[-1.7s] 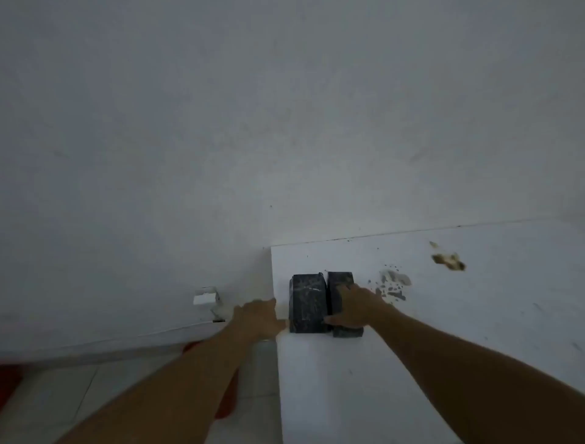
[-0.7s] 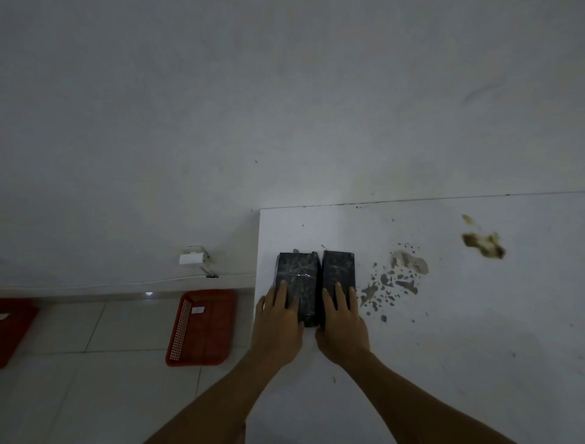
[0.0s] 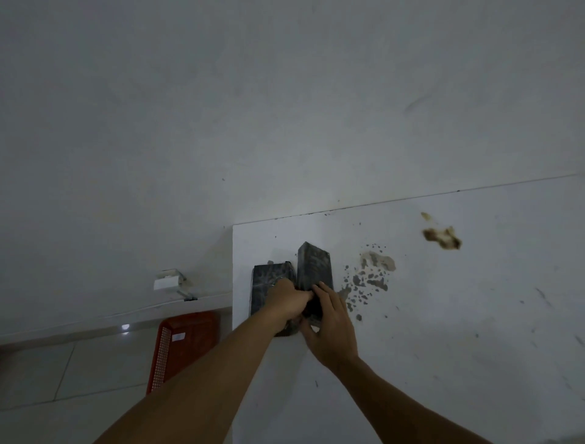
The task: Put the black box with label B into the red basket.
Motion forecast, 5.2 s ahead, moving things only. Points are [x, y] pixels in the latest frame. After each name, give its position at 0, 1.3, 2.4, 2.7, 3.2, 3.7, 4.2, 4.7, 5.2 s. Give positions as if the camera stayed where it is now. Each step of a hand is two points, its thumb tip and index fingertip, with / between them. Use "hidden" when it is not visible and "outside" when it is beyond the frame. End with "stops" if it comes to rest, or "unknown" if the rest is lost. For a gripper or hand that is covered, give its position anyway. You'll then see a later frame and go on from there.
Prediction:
narrow black box with label B: [314, 277] [306, 240] [277, 248] [239, 275] [169, 335] [106, 390] [125, 332] [163, 337] [185, 346]
left hand: [313, 291]/[308, 299] [267, 244]/[271, 243] [223, 262]/[210, 253] [175, 302]/[168, 297] [73, 380]/[80, 361] [3, 428]/[13, 408] [35, 353]/[42, 347] [113, 349]/[113, 345] [157, 361]/[152, 354]
right hand: [298, 319]/[315, 285] [340, 241]/[337, 240] [306, 254]/[311, 248] [265, 280]/[272, 273] [182, 358]/[199, 344] [112, 416]/[130, 405] [128, 342]/[145, 336] [169, 340]/[177, 336] [191, 346]/[198, 343]

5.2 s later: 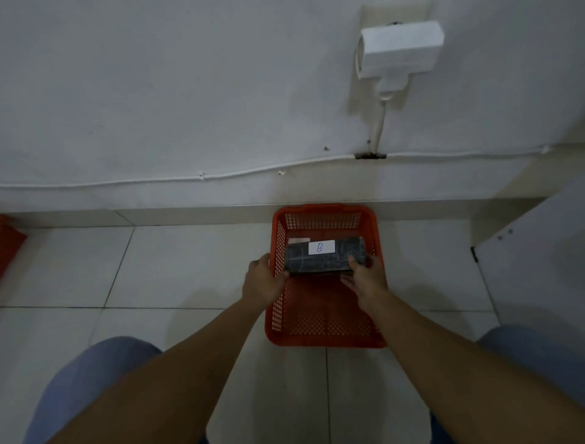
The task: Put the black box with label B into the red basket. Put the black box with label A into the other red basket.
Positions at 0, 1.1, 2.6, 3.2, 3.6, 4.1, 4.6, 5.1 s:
narrow black box with label B: [325, 255] [321, 269] [328, 265] stops
left hand: [289, 270]/[273, 258] [303, 309]/[276, 261] unknown
right hand: [348, 256]/[355, 253] [330, 281]/[357, 259] unknown

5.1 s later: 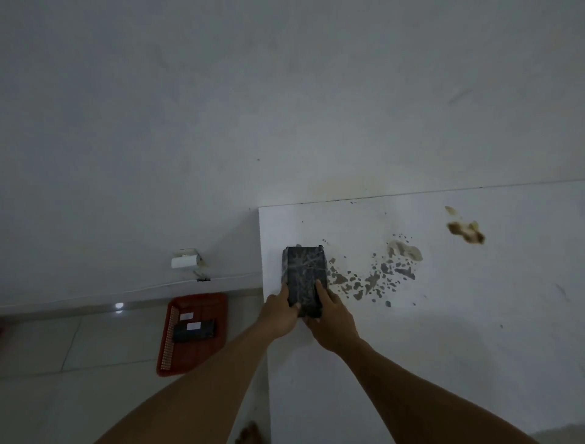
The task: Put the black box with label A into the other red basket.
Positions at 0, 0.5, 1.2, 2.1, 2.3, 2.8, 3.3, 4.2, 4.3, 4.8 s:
wide black box with label A: [304, 279] [316, 259] [335, 239] [335, 229] [315, 230] [190, 289] outside outside outside outside
left hand: [300, 301]/[289, 279] [315, 255]/[302, 254] [310, 244]/[292, 236] [304, 240]/[306, 229] [285, 243]/[286, 231] [154, 316]/[149, 308] outside outside outside outside
right hand: [303, 315]/[320, 279] [312, 291]/[330, 256] [355, 237]/[363, 236] [367, 226]/[364, 221] [351, 230]/[349, 220] [221, 288]/[238, 259] outside outside outside outside

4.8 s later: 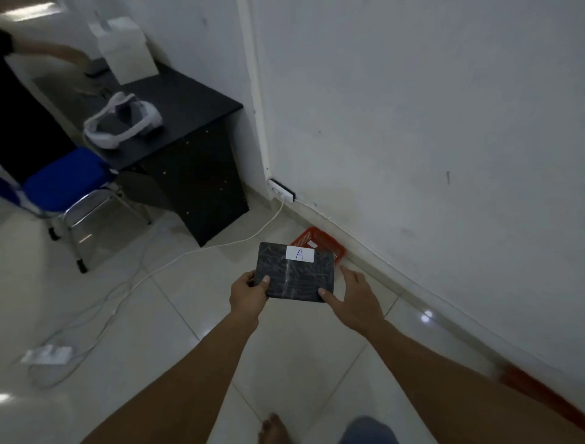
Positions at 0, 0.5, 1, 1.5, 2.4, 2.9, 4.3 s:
wide black box with label A: [294, 272] [283, 210] [283, 197] [297, 234] [305, 253] stops
left hand: [267, 279]/[261, 273] [263, 216]/[261, 213] [271, 201]/[273, 200] [289, 233]/[290, 233] [298, 253]/[296, 252] [300, 268]/[306, 256] [294, 268]/[303, 256]
right hand: [320, 289]/[343, 265] [294, 231]/[321, 222] [285, 212]/[310, 214] [299, 242]/[318, 242] [303, 261]/[319, 257] [313, 264]/[327, 262] [309, 267]/[324, 264]

